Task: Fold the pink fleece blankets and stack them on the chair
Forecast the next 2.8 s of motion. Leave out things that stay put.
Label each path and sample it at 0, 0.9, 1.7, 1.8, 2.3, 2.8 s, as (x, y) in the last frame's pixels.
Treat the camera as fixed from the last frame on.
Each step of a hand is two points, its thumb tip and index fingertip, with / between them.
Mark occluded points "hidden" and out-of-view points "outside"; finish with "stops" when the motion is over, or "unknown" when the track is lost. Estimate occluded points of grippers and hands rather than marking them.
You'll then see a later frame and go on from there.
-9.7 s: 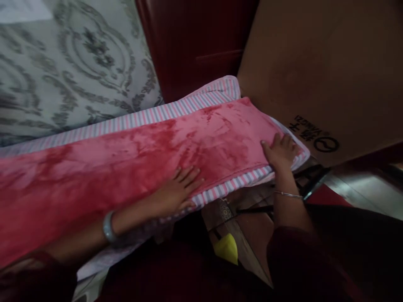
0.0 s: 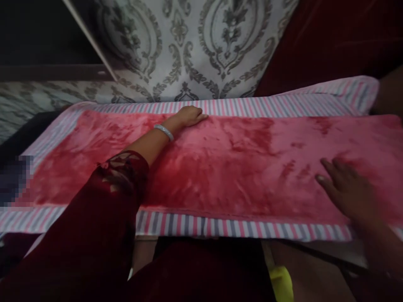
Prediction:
left hand: (207, 115)/(200, 118) (273, 115)/(260, 116) (303, 142)/(304, 125) (304, 142)/(305, 125) (297, 201)/(314, 185) (259, 245)/(294, 235)
right hand: (320, 174)/(322, 159) (354, 173)/(357, 160) (364, 152)/(376, 143) (365, 152)/(377, 143) (370, 152)/(378, 144) (373, 156)/(379, 149)

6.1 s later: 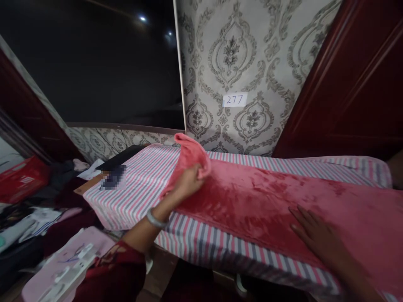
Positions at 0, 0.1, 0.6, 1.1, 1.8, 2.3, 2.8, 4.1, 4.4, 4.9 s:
pink fleece blanket: (258, 201) (262, 201) (289, 207) (287, 205) (298, 210) (300, 208) (286, 206) stops
left hand: (201, 177)/(201, 175) (212, 202)/(215, 200) (211, 218)/(223, 209) (209, 216)/(221, 205) (228, 227)/(240, 215) (230, 227)/(242, 216) (221, 215)/(228, 208) (202, 194)/(198, 180) (207, 187)/(204, 175) (210, 178)/(208, 170)
right hand: (294, 227)/(288, 210) (294, 227)/(287, 210) (256, 191)/(253, 183) (223, 167)/(222, 158) (237, 171)/(236, 164) (237, 174)/(237, 164) (225, 185)/(226, 173) (223, 194)/(229, 182) (223, 194)/(229, 181) (225, 189)/(229, 180)

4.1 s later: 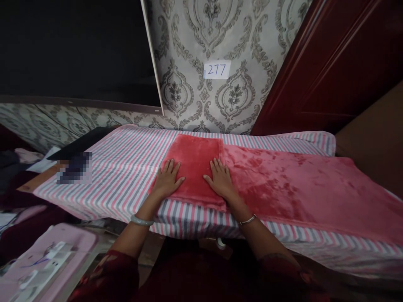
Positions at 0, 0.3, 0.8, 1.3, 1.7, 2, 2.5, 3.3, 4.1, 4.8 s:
left hand: (182, 177)/(178, 164) (188, 170)/(184, 158) (191, 161)/(188, 152) (190, 143)/(188, 137) (188, 145)/(186, 140) (188, 145)/(184, 139) (193, 145)/(191, 141) (185, 132)/(187, 136) (196, 143)/(198, 144) (192, 136)/(192, 139)
right hand: (204, 175)/(210, 162) (204, 175)/(209, 162) (205, 170)/(209, 160) (205, 150)/(209, 143) stops

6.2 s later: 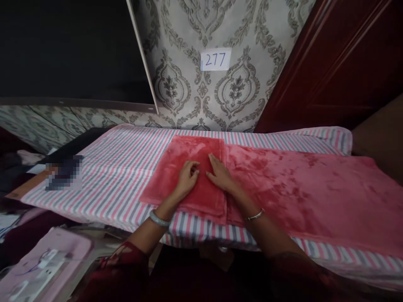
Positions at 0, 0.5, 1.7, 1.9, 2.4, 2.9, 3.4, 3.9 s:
left hand: (196, 171)/(200, 165) (194, 172)/(197, 166) (188, 161)/(191, 167) (205, 175)/(207, 172) (202, 173)/(206, 174) (192, 166)/(194, 170) (200, 190)/(202, 186) (182, 177)/(183, 179)
right hand: (206, 172)/(206, 153) (204, 179)/(204, 160) stops

